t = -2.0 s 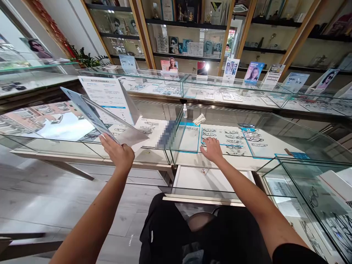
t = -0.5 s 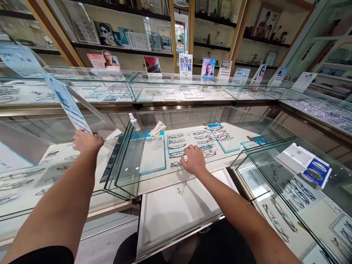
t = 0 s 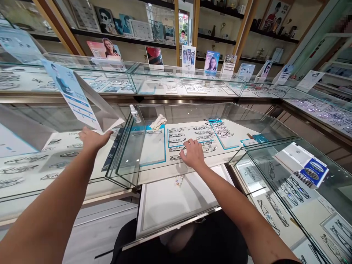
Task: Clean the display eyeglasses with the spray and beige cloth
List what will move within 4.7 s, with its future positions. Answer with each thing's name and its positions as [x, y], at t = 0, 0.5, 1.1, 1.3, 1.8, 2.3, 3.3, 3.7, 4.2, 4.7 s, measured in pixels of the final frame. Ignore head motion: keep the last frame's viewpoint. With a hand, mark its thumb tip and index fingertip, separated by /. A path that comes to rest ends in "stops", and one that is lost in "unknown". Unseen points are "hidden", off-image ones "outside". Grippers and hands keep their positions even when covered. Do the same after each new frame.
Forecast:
dark thin-framed eyeglasses: [213, 120] [213, 120] [213, 120] [212, 119] [195, 116] [158, 200] [150, 139] stops
left hand: [112, 133]/[85, 131] [128, 150]/[113, 145] [128, 152]/[115, 146] [128, 152]/[115, 146] [128, 152]/[115, 146] [118, 159]/[114, 149] [116, 158]/[109, 149] [116, 158]/[110, 149] [115, 159]/[110, 149] [117, 156]/[110, 148]
right hand: [182, 150]/[183, 146] [183, 148]/[184, 145] [209, 121]/[210, 120] [208, 122]/[211, 121] [199, 123]/[196, 120] [161, 210]/[165, 198] [146, 147]/[152, 139] [147, 145]/[152, 139] [145, 168]/[147, 163] [185, 145]/[186, 144]

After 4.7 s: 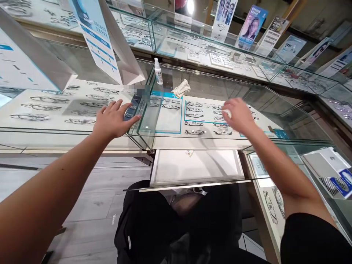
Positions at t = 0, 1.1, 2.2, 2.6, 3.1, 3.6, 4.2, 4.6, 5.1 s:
black-framed eyeglasses: hidden [240, 100] [173, 123] [169, 115] stops
bunch of black-framed eyeglasses: [247, 119] [247, 119] [247, 119] [247, 119] [247, 119] [247, 119] [249, 117] [251, 116] [242, 114]
right hand: [215, 120]/[213, 120] [240, 102]/[241, 103] [168, 133]/[173, 122] [163, 123]/[166, 115] [163, 120]/[168, 114] [164, 138]/[166, 137] [234, 123]/[235, 125] [247, 116]/[248, 114] [243, 117]/[245, 116]

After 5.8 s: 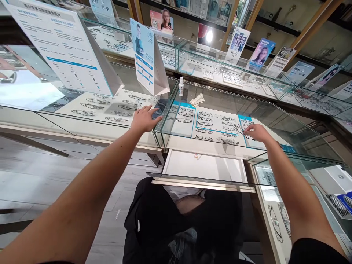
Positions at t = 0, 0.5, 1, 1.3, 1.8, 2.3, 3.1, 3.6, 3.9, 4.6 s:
bunch of black-framed eyeglasses: [241, 131] [192, 166] [184, 140] [179, 131] [179, 130] stops
right hand: [244, 132]/[246, 134] [199, 166]/[200, 167] [185, 140]/[185, 142] [181, 131]/[182, 133] [181, 130]/[182, 131] [181, 127]/[182, 129] [181, 126]/[183, 129] [181, 125]/[181, 126] [180, 123]/[180, 123] [184, 166]/[184, 166]

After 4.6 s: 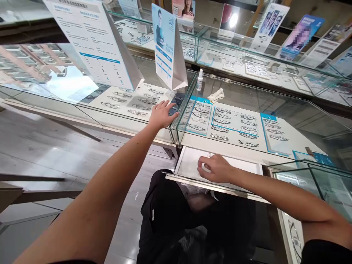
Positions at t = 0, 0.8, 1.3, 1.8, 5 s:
white display case drawer with glass front: [219, 171] [216, 170] [220, 162] [219, 154] [219, 154]
right hand: [199, 168]/[199, 168] [236, 170]/[239, 158] [234, 147]/[243, 131] [234, 140]/[239, 131] [232, 152]/[238, 133]

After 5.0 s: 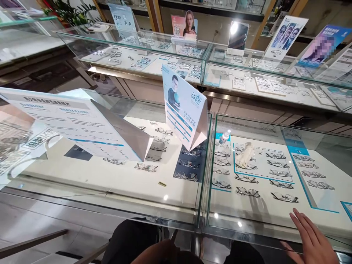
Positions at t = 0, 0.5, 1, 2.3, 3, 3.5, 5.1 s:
blue tent sign with a portrait: [183, 108] [183, 108] [183, 108] [183, 108] [183, 108] [182, 119] hidden
large white text tent sign: [77, 125] [77, 125] [77, 125] [35, 124] outside stops
right hand: [284, 238]/[291, 215] [282, 234]/[292, 215] [281, 229]/[292, 212] [281, 233]/[295, 217] [242, 217]/[244, 191] [185, 145]/[186, 148] unknown

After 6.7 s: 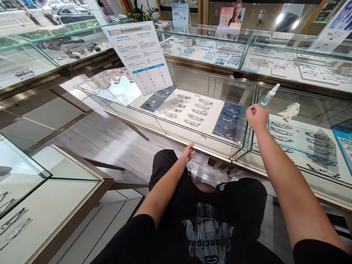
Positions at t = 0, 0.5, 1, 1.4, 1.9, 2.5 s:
white display case drawer with glass front: [195, 147] [193, 156] [190, 154] stops
thin metal-framed eyeglasses: [223, 133] [223, 133] [223, 133] [223, 133] [216, 133] [201, 148]
left hand: [191, 142]/[193, 145] [188, 168]/[189, 165] [183, 127]/[178, 113] stops
right hand: [249, 110]/[248, 113] [238, 113]/[237, 115] [206, 150]/[203, 152] [221, 139]/[221, 132] [218, 143]/[218, 134] [209, 157]/[204, 151]

